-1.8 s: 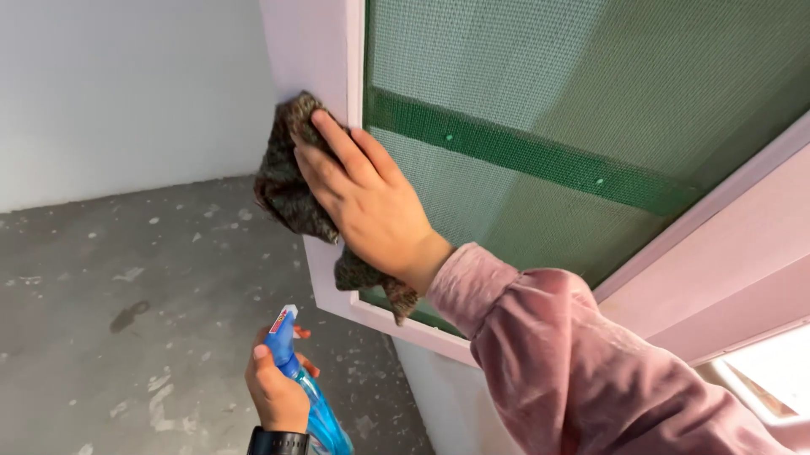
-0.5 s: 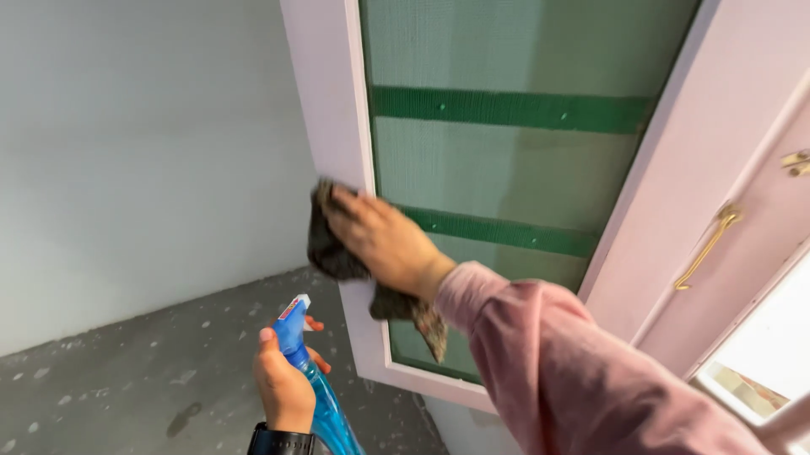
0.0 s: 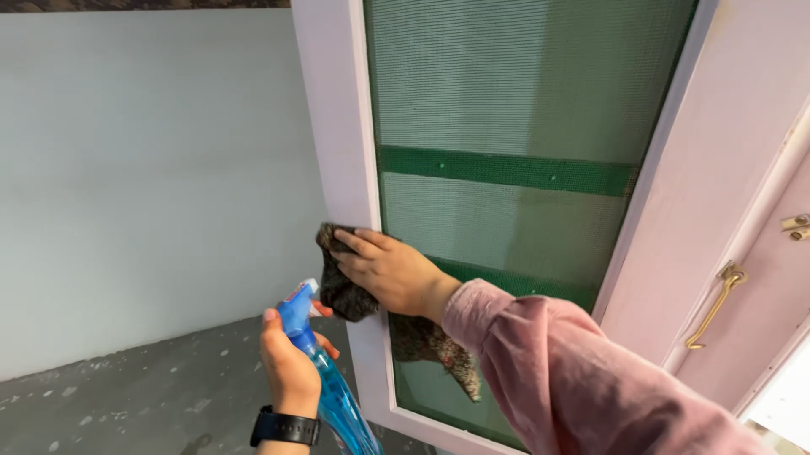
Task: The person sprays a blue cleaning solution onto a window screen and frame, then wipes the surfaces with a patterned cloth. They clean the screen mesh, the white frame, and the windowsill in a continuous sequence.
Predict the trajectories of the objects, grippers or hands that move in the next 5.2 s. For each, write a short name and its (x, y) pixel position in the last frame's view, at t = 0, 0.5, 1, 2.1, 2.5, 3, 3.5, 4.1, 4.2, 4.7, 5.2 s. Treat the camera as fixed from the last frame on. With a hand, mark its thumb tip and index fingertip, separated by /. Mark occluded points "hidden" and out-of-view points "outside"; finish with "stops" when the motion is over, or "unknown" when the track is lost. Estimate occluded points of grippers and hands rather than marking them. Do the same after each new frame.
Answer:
blue spray bottle: (327, 379) (310, 304) (292, 296) (283, 276) (279, 275) (286, 220) (278, 183) (355, 215) (423, 203) (448, 211) (356, 295)
dark patterned cloth: (380, 306) (389, 269) (368, 204) (358, 156) (328, 117) (332, 49) outside (520, 174) (602, 144) (548, 103) (489, 176)
left hand: (269, 315)/(316, 298) (240, 220)/(296, 223) (234, 198)/(295, 209) (230, 203)/(288, 211) (229, 204)/(291, 205) (210, 124)/(276, 116) (206, 89)/(274, 86) (311, 99)/(395, 105) (391, 65)/(465, 106) (393, 81)/(472, 96) (295, 226)/(359, 209)
right hand: (361, 280)/(335, 261) (366, 234)/(341, 221) (350, 175)/(320, 149) (336, 119)/(295, 94) (293, 71)/(252, 16) outside outside (536, 144)/(489, 85) (620, 131)/(615, 28) (549, 41)/outside (496, 141)/(461, 93)

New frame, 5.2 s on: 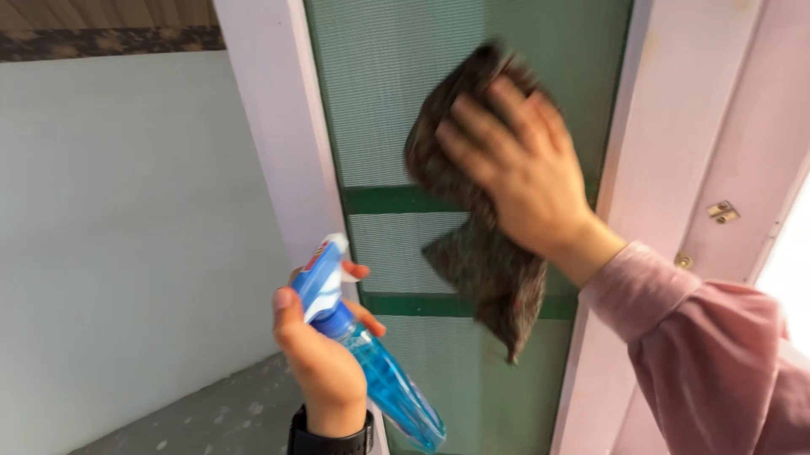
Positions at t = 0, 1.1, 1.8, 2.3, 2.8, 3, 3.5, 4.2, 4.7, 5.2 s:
blue spray bottle: (367, 354) (361, 356) (356, 356) (358, 363) (359, 366) (354, 367) (366, 373) (373, 384) (380, 392) (379, 409)
dark patterned cloth: (478, 202) hidden (482, 190) (490, 259) (507, 315) (510, 151) (518, 258) (460, 334) (429, 214) (466, 367)
left hand: (287, 291)/(348, 257) (308, 294)/(321, 247) (310, 291)/(321, 248) (307, 285)/(324, 243) (311, 280)/(319, 246) (308, 287)/(321, 245) (322, 303)/(328, 256) (339, 338)/(339, 293) (343, 349)/(344, 307) (350, 381)/(378, 369)

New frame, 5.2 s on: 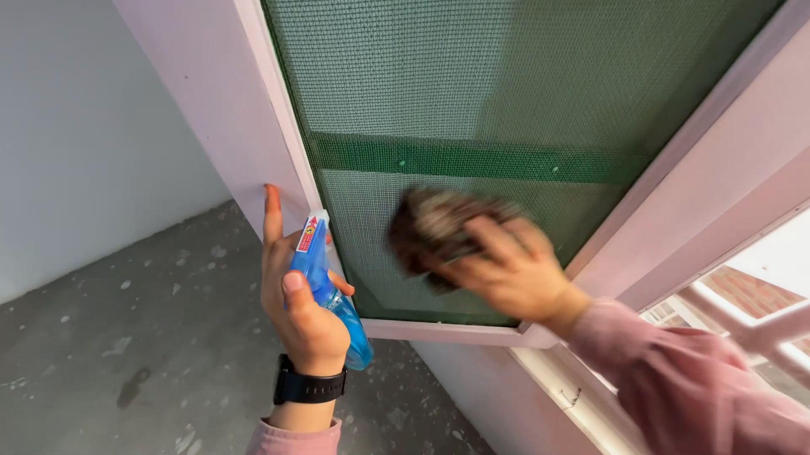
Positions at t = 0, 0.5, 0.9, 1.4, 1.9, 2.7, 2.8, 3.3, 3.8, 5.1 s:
blue spray bottle: (335, 301) (354, 309) (362, 315) (359, 310) (333, 319) (350, 320) (351, 321) (355, 328) (357, 329) (581, 436)
dark patterned cloth: (449, 233) (418, 192) (514, 254) (488, 242) (395, 205) (493, 299) (522, 250) (504, 234) (529, 263) (621, 270)
left hand: (285, 272)/(334, 242) (306, 283)/(345, 251) (320, 288)/(349, 266) (321, 291)/(344, 263) (299, 305)/(343, 277) (315, 310)/(352, 282) (315, 312)/(353, 282) (324, 307)/(357, 290) (326, 298)/(353, 281) (532, 352)/(553, 285)
right hand: (469, 263)/(432, 260) (431, 231)/(396, 224) (524, 292)/(484, 260) (502, 275)/(453, 256) (432, 207)/(406, 185) (504, 323)/(472, 314) (514, 279)/(487, 269) (499, 267)/(467, 243) (522, 298)/(499, 269) (652, 312)/(621, 276)

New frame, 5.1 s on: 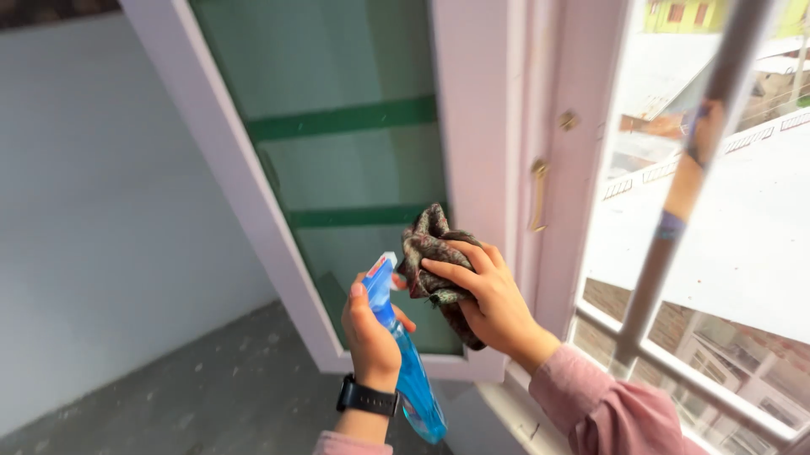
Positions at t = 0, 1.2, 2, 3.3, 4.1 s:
blue spray bottle: (405, 351) (544, 202) (568, 33) (490, 26) outside
dark patterned cloth: (439, 263) (541, 80) (543, 71) outside outside
left hand: (356, 287)/(395, 270) (518, 28)/(556, 69) outside outside outside
right hand: (474, 293)/(430, 263) (524, 136)/(521, 73) (514, 136)/(523, 75) outside (524, 60)/outside

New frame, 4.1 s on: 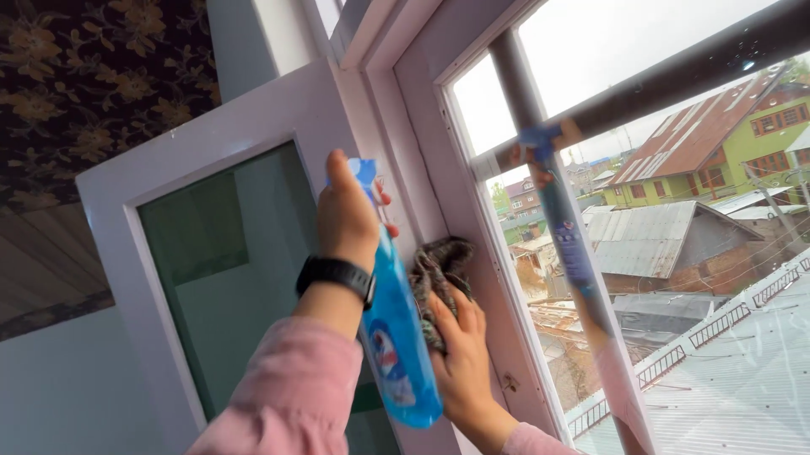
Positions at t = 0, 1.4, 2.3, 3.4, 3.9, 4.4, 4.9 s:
blue spray bottle: (389, 303) (373, 384) (396, 432) outside outside stops
dark patterned cloth: (438, 281) (386, 157) (434, 279) (430, 255) (461, 347) (464, 357) (468, 383)
left hand: (334, 157)/(384, 198) (341, 236)/(373, 273) (370, 302)/(374, 283) (413, 398)/(415, 363) (421, 410)/(420, 373) stops
right hand: (433, 333)/(425, 287) (396, 190)/(381, 165) (431, 310)/(430, 285) (426, 301)/(429, 270) (464, 389)/(451, 373) (467, 396)/(449, 363) (463, 403)/(465, 365)

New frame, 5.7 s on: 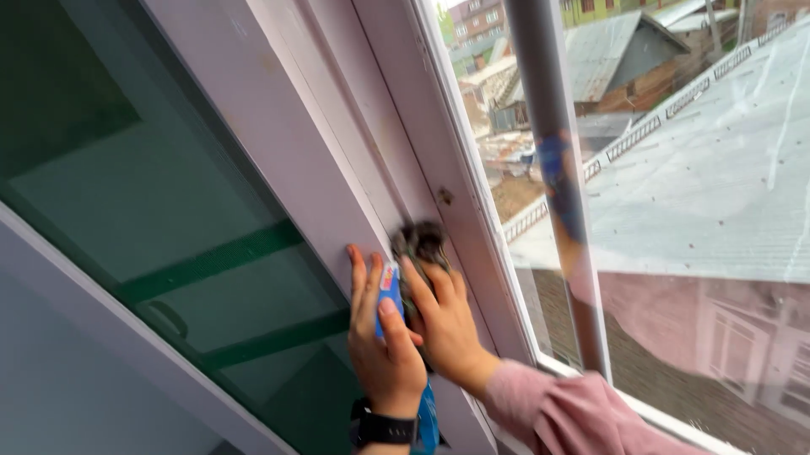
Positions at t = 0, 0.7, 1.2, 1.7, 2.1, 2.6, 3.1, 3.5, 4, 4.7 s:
blue spray bottle: (395, 316) (415, 354) (423, 376) (427, 366) (435, 377) (449, 394) (461, 402) (467, 420) (478, 445) (501, 453)
dark patterned cloth: (420, 255) (440, 305) (422, 267) (422, 231) (482, 344) (509, 376) (487, 337) (504, 397) (511, 409) (542, 435)
left hand: (384, 298)/(378, 257) (403, 341)/(396, 294) (397, 344)/(395, 298) (422, 353)/(407, 305) (438, 378)/(419, 327) (453, 399)/(433, 349) (465, 411)/(450, 362) (472, 425)/(474, 395) (482, 445)/(485, 425) (498, 442)/(509, 434)
right hand: (404, 303)/(409, 261) (422, 349)/(430, 306) (417, 318)/(411, 281) (417, 275)/(403, 245) (480, 365)/(460, 343) (504, 406)/(486, 382) (488, 371)/(469, 341) (509, 409)/(488, 387) (517, 420)/(493, 401) outside/(529, 431)

